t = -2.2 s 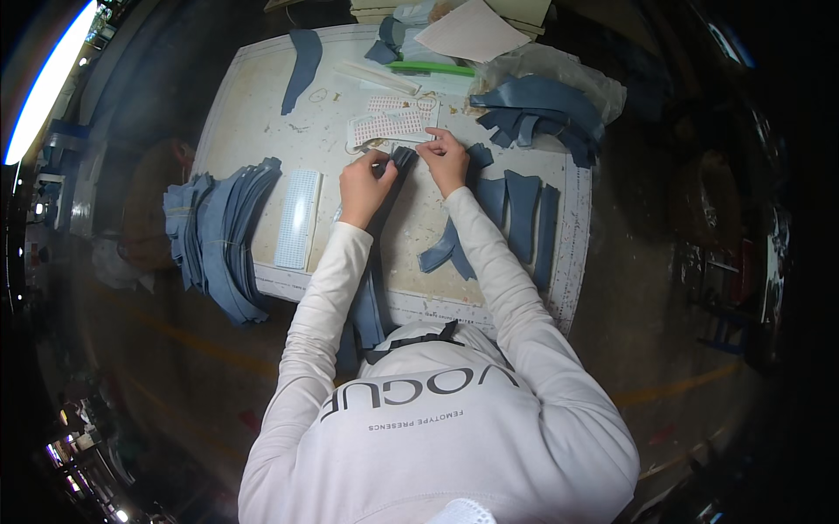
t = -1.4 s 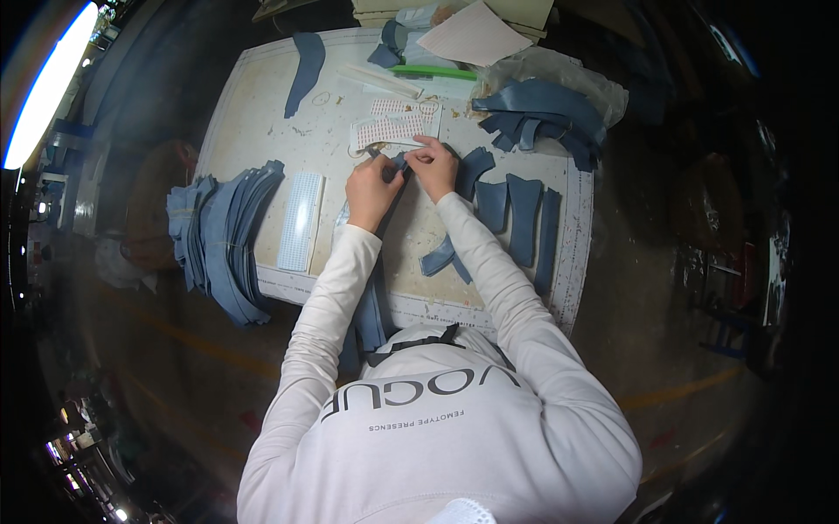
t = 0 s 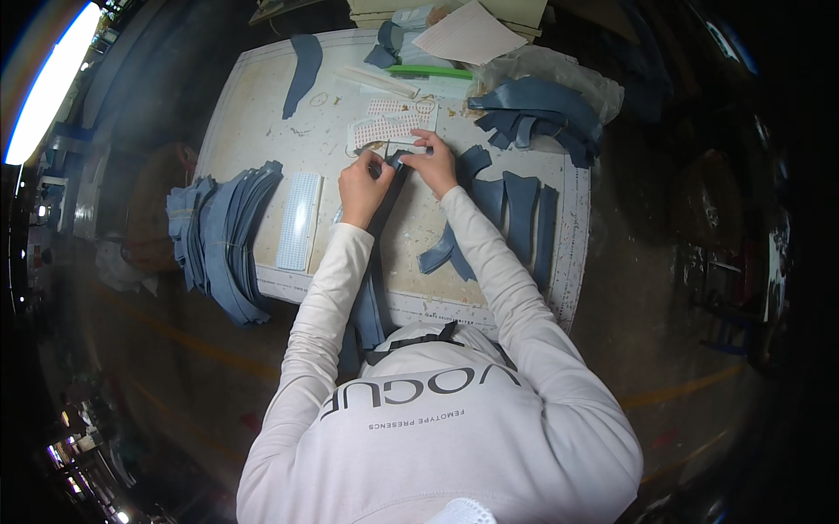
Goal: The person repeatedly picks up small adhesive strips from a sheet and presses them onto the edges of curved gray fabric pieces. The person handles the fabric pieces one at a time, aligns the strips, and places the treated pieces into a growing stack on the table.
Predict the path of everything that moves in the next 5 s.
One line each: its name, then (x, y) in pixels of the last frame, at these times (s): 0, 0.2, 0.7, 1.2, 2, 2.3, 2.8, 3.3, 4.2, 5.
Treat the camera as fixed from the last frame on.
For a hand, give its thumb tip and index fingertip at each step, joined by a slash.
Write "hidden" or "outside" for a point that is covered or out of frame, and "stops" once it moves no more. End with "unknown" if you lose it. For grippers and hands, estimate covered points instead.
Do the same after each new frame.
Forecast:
left hand: (386, 164)/(379, 162) (390, 166)/(383, 161) (396, 170)/(384, 166) (391, 168)/(385, 162) (389, 168)/(380, 164) (380, 165)/(372, 152) (379, 166)/(378, 162) (382, 166)/(378, 163) (398, 179)/(391, 164) (398, 177)/(390, 165)
right hand: (402, 161)/(411, 133) (400, 162)/(410, 134) (407, 157)/(417, 134) (404, 157)/(415, 133) (413, 153)/(422, 132) (402, 162)/(409, 126) (396, 161)/(392, 121) (400, 156)/(395, 123) (410, 158)/(418, 122) (408, 157)/(415, 129)

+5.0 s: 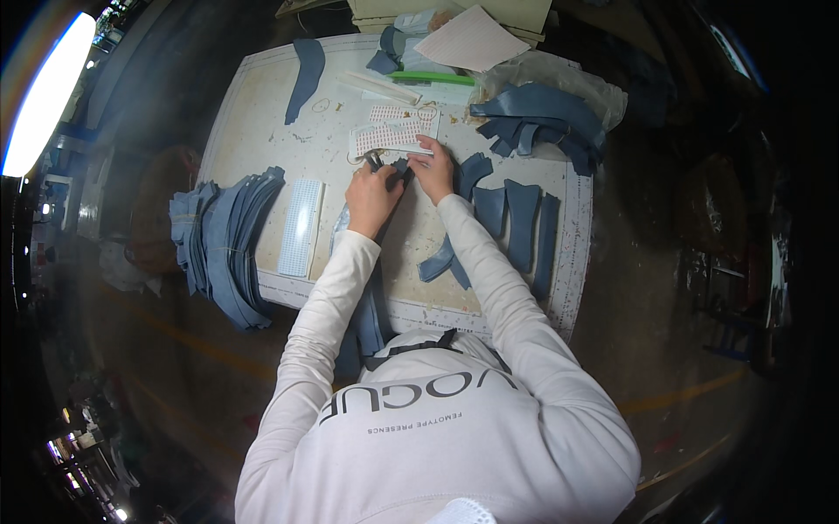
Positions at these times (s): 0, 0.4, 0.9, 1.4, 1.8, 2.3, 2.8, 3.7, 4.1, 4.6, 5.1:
light blue sticker sheet: (302, 228) (302, 228) (302, 228) (302, 228) (302, 228) (297, 226) (327, 235) (377, 279) (378, 278) (385, 273) (287, 221)
bunch of curved gray fabric pieces: (383, 237) (377, 238) (369, 245) (305, 252) (309, 221) (319, 224) stops
left hand: (399, 184)/(392, 172) (387, 174)/(380, 170) (385, 171)/(358, 141) (300, 250)/(328, 233) (307, 279)/(313, 270) (290, 255)/(280, 256) (302, 243)/(302, 235) (332, 262)/(342, 255) (336, 262)/(347, 252) (345, 258)/(357, 248) (254, 249)/(242, 243)
right hand: (410, 164)/(417, 135) (423, 146)/(422, 141) (397, 142)/(392, 155) (270, 195)/(272, 180) (321, 142)/(325, 136) (375, 139)/(373, 126) (357, 227)/(346, 213) (351, 263)/(343, 255) (351, 262)/(328, 248) (351, 258)/(322, 238) (430, 182)/(428, 169)

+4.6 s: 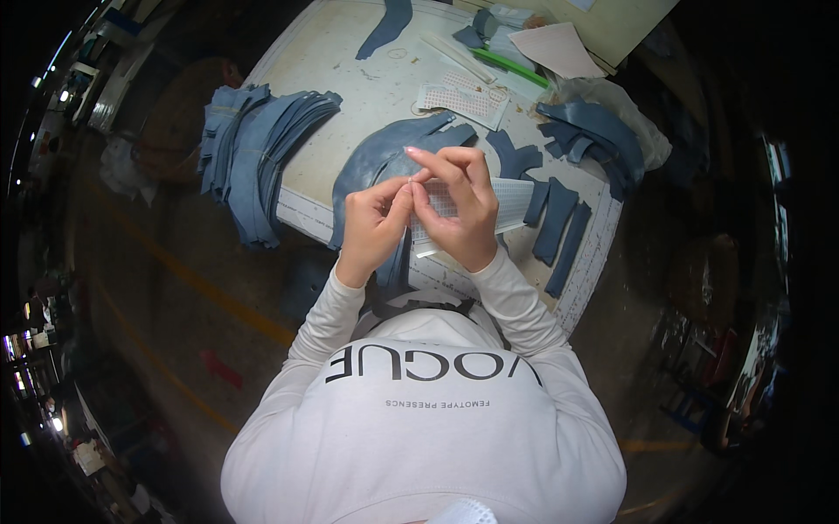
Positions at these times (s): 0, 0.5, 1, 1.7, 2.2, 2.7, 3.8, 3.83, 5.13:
light blue sticker sheet: (452, 210) (331, 148) stops
bunch of curved gray fabric pieces: (397, 168) (397, 168) (397, 168) (397, 168) (397, 168) (440, 200) (448, 178) stops
left hand: (409, 187)/(420, 183) (286, 165)/(274, 156) (475, 152)/(475, 150) (526, 446)/(485, 441) (476, 152)/(480, 135) (457, 145)/(457, 133) (450, 144)/(448, 134) (452, 144)/(448, 134) (454, 149)/(454, 136)
right hand: (421, 186)/(415, 150) (498, 150)/(499, 138) (475, 137)/(478, 137) (471, 154)/(474, 154) (477, 134)/(479, 136) (469, 132)/(471, 133) (459, 135)/(462, 135) (458, 134)/(462, 134) (463, 134)/(476, 121)

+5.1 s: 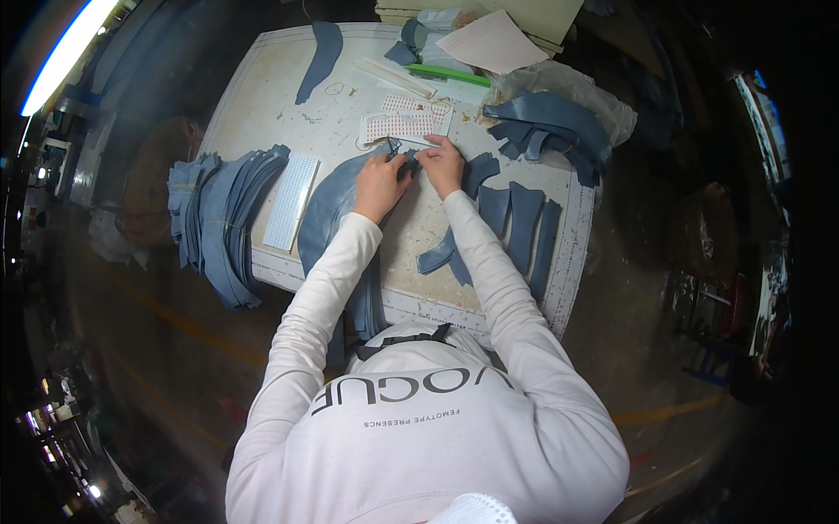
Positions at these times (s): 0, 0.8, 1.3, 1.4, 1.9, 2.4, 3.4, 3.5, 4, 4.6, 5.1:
left hand: (407, 176)/(403, 162) (387, 162)/(387, 153) (384, 160)/(383, 155) (385, 160)/(383, 156) (388, 162)/(392, 158) (389, 162)/(392, 159) (402, 167)/(390, 160) (399, 165)/(389, 158) (406, 173)/(395, 163) (398, 168)/(390, 162) (405, 171)/(395, 162)
right hand: (415, 156)/(425, 139) (403, 157)/(411, 140) (402, 158)/(403, 142) (403, 156)/(406, 142) (403, 162)/(409, 161) (405, 162)/(409, 161) (416, 150)/(420, 142) (418, 154)/(424, 138) (411, 157)/(415, 135) (421, 151)/(429, 133) (415, 153)/(423, 135)

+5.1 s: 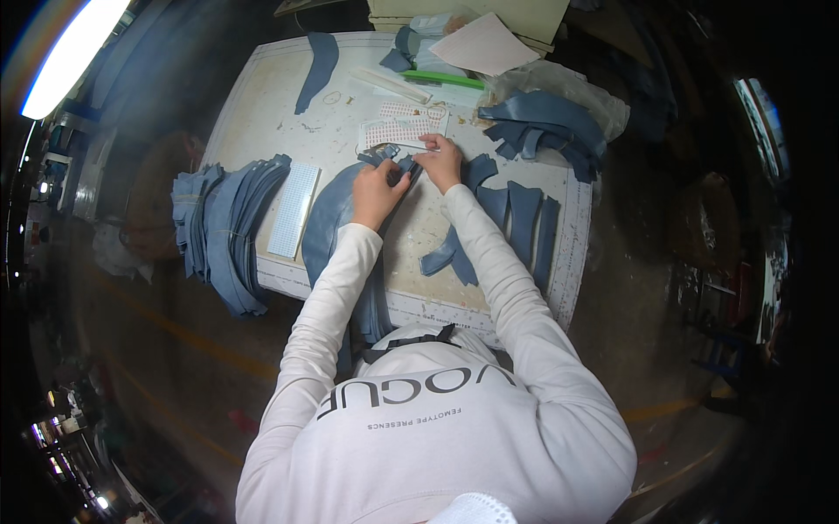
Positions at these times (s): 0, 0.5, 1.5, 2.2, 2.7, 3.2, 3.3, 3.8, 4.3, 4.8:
light blue sticker sheet: (292, 210) (292, 210) (292, 210) (292, 210) (297, 212) (289, 200) (324, 229) (349, 254) (349, 301) (346, 298)
bunch of curved gray fabric pieces: (384, 232) (382, 232) (364, 238) (303, 213) (325, 212) stops
left hand: (404, 176)/(394, 167) (403, 172)/(392, 168) (367, 169)/(350, 149) (300, 269)/(304, 251) (298, 252)/(285, 245) (262, 228)/(260, 221) (263, 242)/(265, 233) (297, 250)/(259, 215) (348, 285)/(346, 280) (346, 278)/(347, 275)
right hand: (413, 158)/(421, 139) (422, 156)/(428, 135) (382, 164)/(387, 156) (316, 139)/(312, 130) (367, 150)/(365, 138) (394, 183)/(390, 156) (392, 202)/(389, 160) (378, 256)/(370, 235) (378, 273)/(377, 263) (384, 260)/(380, 254)

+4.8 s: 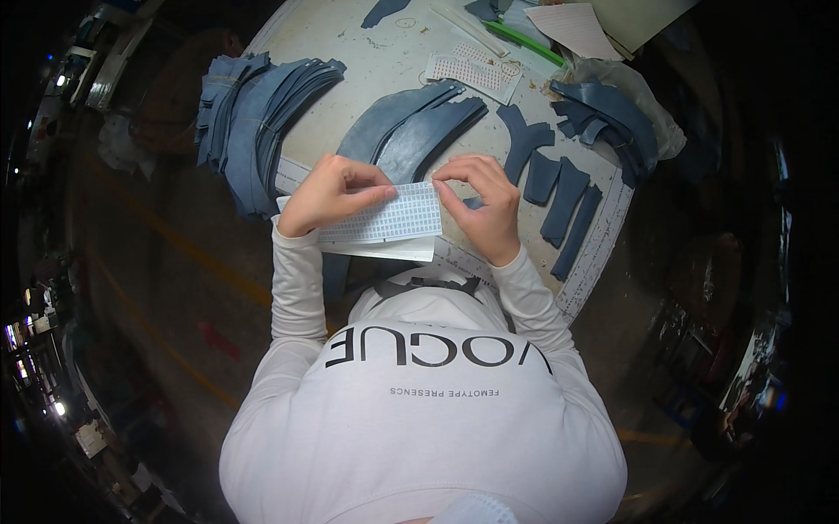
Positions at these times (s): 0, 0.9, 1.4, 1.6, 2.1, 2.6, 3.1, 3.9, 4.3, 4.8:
light blue sticker sheet: (378, 219) (378, 225) (380, 193) (335, 118) (326, 124) stops
left hand: (391, 194)/(390, 192) (399, 199)/(398, 197) (374, 167)/(376, 165) (329, 102)/(325, 92) (463, 116)/(461, 103) (461, 118)/(457, 105) (465, 120)/(466, 107) (456, 108)/(460, 98) (465, 121)/(466, 106) (465, 120)/(466, 107)
right hand: (440, 186)/(440, 178) (428, 195)/(419, 158) (433, 169)/(442, 129) (474, 132)/(475, 121) (467, 107)/(472, 107) (471, 107)/(475, 107) (476, 104)/(480, 105) (474, 107)/(484, 94) stops

